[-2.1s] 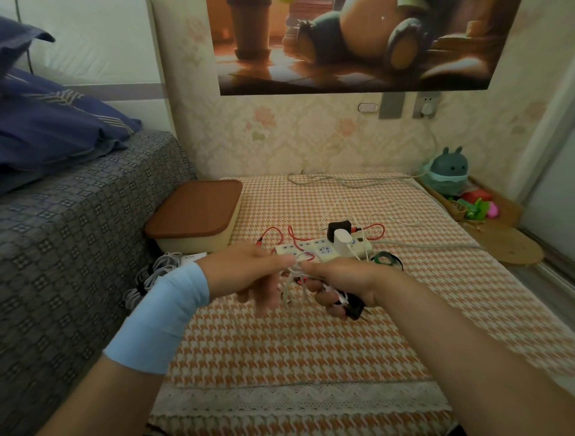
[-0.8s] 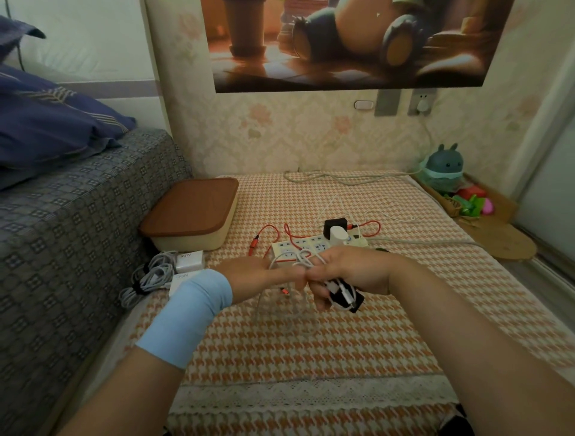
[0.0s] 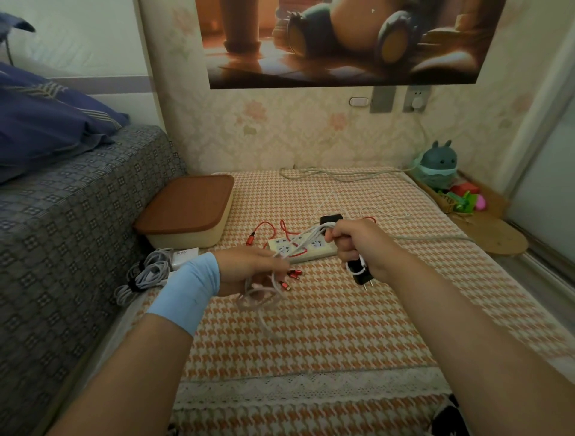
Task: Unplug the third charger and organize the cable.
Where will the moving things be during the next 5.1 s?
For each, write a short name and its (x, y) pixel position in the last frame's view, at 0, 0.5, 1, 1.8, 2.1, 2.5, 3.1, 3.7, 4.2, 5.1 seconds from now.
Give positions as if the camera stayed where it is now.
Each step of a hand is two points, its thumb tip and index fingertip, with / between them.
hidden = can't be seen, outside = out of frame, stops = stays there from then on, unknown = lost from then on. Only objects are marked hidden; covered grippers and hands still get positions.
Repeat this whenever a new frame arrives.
black charger with white cable: (310, 245) (301, 266) (301, 259) (331, 242) (330, 244) (301, 246) (306, 254) (308, 268) (307, 254) (282, 255)
left hand: (292, 266)/(283, 279) (261, 216)/(276, 231) (278, 220)/(296, 235) (305, 295)/(315, 260) (321, 255)/(319, 279) (293, 226)/(307, 243) (279, 230)/(292, 240) (327, 271)/(321, 221) (297, 241)/(307, 250) (283, 225)/(294, 236)
right hand: (332, 233)/(327, 242) (283, 255)/(293, 279) (279, 271)/(286, 276) (322, 220)/(333, 229) (321, 216)/(327, 225) (281, 245)/(291, 254) (294, 294)/(308, 288) (305, 284)/(310, 290) (295, 262)/(291, 264) (294, 250)/(280, 247)

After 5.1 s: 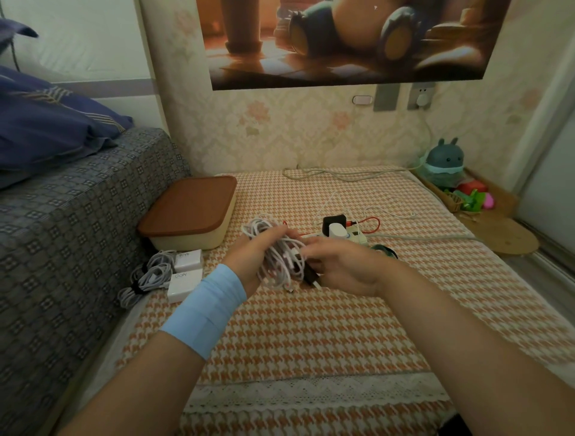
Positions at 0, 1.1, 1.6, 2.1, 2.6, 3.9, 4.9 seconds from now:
black charger with white cable: (283, 257) (302, 278) (302, 281) (285, 300) (311, 278) (333, 246) (335, 227)
green velcro strap: (381, 249) (381, 249) (381, 249) (381, 249) (381, 249) (381, 249) (358, 237)
rolled green velcro strap: (380, 255) (380, 255) (380, 255) (380, 255) (380, 255) (380, 255) (357, 240)
black velcro strap: (394, 253) (394, 253) (394, 253) (394, 253) (394, 253) (394, 253) (374, 241)
left hand: (284, 227)/(296, 238) (311, 287)/(310, 286) (326, 291)/(332, 279) (316, 285)/(332, 280) (323, 302)/(310, 273) (345, 253)/(344, 254) (357, 226)/(341, 229)
right hand: (295, 252)/(281, 250) (301, 230)/(309, 251) (303, 235)/(307, 255) (293, 247)/(315, 271) (313, 249)/(336, 267) (400, 238)/(383, 234) (371, 236)/(373, 239)

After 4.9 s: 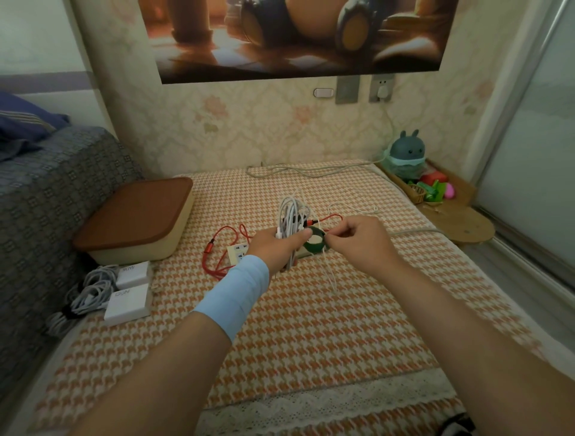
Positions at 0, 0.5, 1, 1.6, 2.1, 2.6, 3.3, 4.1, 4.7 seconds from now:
black charger with white cable: (289, 229) (313, 242) (293, 249) (286, 254) (286, 256) (226, 264) (246, 252) (243, 243) (242, 253)
green velcro strap: (314, 239) (328, 255) (305, 244) (295, 248) (292, 251) (241, 255) (270, 227) (221, 252) (239, 246)
rolled green velcro strap: (314, 241) (329, 256) (319, 246) (319, 297) stops
black velcro strap: (327, 243) (343, 257) (335, 257) (326, 228) (322, 218) (344, 232) (326, 275) stops
left hand: (311, 227)/(297, 231) (320, 258)/(316, 263) (307, 243)/(317, 250) (300, 250)/(301, 258) (306, 255)/(305, 262) (244, 259)/(243, 268) (266, 250)/(268, 243) (237, 261)/(240, 266) (225, 231)/(245, 243)
right hand: (328, 236)/(329, 240) (340, 242)/(333, 249) (314, 253)/(310, 245) (321, 229)/(311, 244) (302, 242)/(301, 235) (343, 245)/(339, 245) (253, 234)/(261, 234) (222, 255)/(230, 270) (243, 248)/(249, 259)

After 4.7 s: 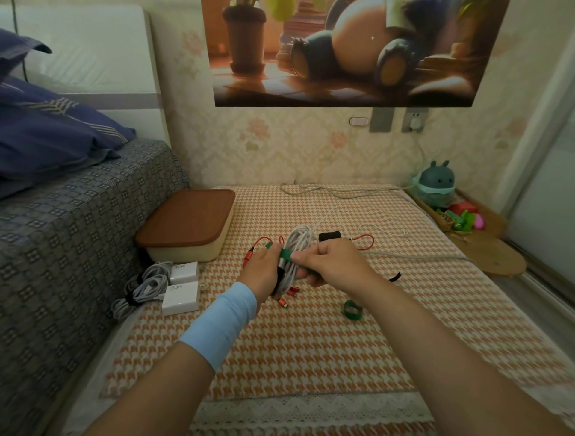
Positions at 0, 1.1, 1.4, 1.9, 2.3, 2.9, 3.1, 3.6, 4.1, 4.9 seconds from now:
black charger with white cable: (289, 261) (299, 308) (296, 306) (276, 312) (268, 307) (273, 306) (268, 308) (284, 287) (280, 300) (262, 302)
green velcro strap: (286, 254) (291, 307) (288, 306) (281, 299) (274, 295) (269, 277) (266, 277) (283, 279) (286, 290) (274, 293)
left hand: (278, 239)/(292, 252) (296, 286)/(297, 292) (292, 286)/(292, 291) (275, 287)/(276, 306) (267, 282)/(273, 294) (269, 280)/(271, 292) (270, 276)/(271, 290) (278, 264)/(279, 288) (284, 285)/(284, 287) (275, 290)/(272, 281)
right hand: (294, 255)/(298, 266) (303, 291)/(292, 293) (291, 286)/(289, 280) (291, 288)/(286, 288) (275, 286)/(269, 290) (275, 280)/(275, 289) (271, 285)/(274, 291) (285, 281)/(281, 268) (285, 297)/(288, 288) (273, 288)/(280, 283)

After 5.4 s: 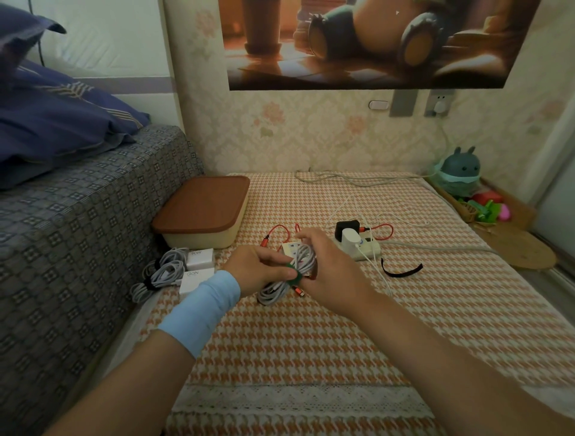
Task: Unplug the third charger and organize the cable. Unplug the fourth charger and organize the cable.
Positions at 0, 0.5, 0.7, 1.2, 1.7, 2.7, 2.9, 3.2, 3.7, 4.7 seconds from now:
black charger with white cable: (288, 276) (305, 283) (303, 278) (303, 269) (278, 271) (236, 319) (203, 313) (201, 316) (207, 309) (175, 311)
green velcro strap: (294, 276) (306, 287) (302, 284) (307, 266) (276, 276) (234, 323) (201, 317) (198, 320) (193, 318) (183, 313)
left hand: (295, 272)/(292, 259) (304, 277)/(311, 267) (299, 269)/(302, 274) (300, 257)/(304, 263) (271, 265)/(273, 278) (221, 325)/(230, 314) (185, 322)/(200, 309) (179, 324)/(192, 309) (207, 293)/(205, 277) (340, 234)/(349, 219)
right hand: (292, 274)/(296, 235) (313, 280)/(312, 271) (309, 277)/(308, 263) (305, 268)/(303, 273) (280, 264)/(295, 236) (243, 316)/(235, 313) (210, 312)/(202, 305) (209, 321)/(207, 313) (214, 301)/(204, 280) (347, 234)/(351, 229)

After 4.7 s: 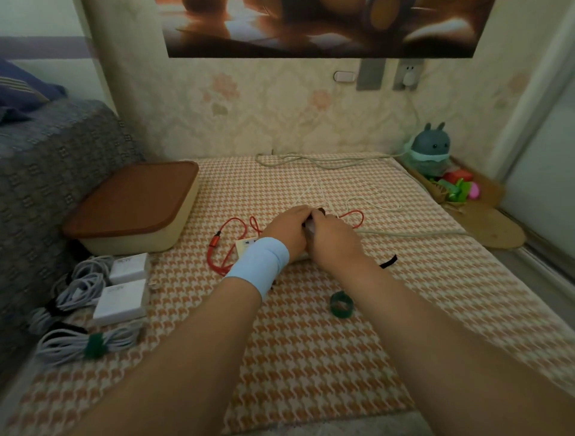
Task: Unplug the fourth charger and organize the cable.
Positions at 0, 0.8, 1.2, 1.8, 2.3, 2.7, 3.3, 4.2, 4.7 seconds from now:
white charger with thin white cable: (310, 228) (316, 222) (317, 233) (244, 307) (237, 309) (255, 322) (209, 343) (193, 340) (190, 338)
left hand: (303, 226)/(313, 208) (299, 228)/(312, 204) (322, 252)/(323, 228) (248, 332)/(254, 285) (276, 250)/(270, 276) (225, 211)/(219, 239) (260, 261)/(276, 222) (200, 237)/(235, 193) (171, 205)/(170, 217)
right hand: (311, 226)/(316, 219) (308, 219)/(318, 210) (303, 229)/(316, 217) (291, 289)/(292, 299) (291, 273)/(286, 272) (308, 225)/(302, 234) (273, 259)/(260, 254) (264, 235)/(261, 234) (285, 235)/(293, 259)

